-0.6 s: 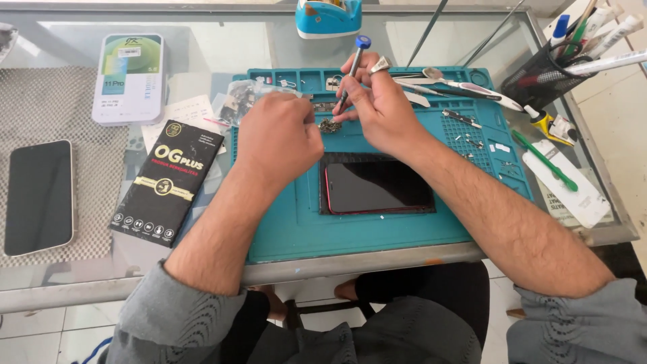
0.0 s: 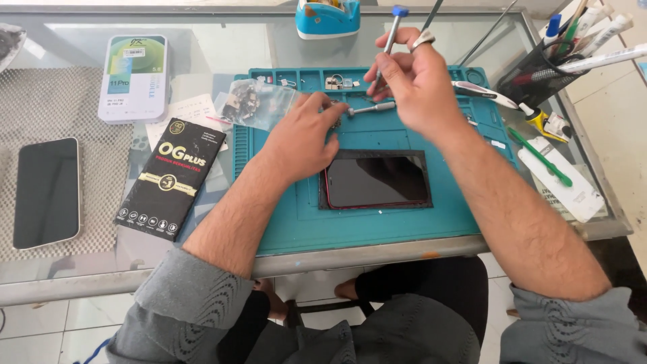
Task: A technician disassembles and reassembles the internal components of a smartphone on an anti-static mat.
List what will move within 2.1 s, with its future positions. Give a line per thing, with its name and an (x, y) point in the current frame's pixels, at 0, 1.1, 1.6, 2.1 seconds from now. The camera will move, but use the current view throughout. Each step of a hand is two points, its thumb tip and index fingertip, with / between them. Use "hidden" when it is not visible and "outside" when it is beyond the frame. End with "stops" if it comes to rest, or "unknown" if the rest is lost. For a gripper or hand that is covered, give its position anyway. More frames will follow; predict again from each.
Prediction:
blue-capped precision screwdriver: (386, 52) (427, 83) stops
black display panel of red smartphone: (376, 180) (387, 175) (385, 154) (386, 153)
left hand: (331, 134)/(344, 106) (368, 205)/(361, 156) (370, 160)/(363, 148) (371, 154)/(364, 150)
right hand: (379, 61)/(375, 53) (559, 243)/(568, 204) unknown

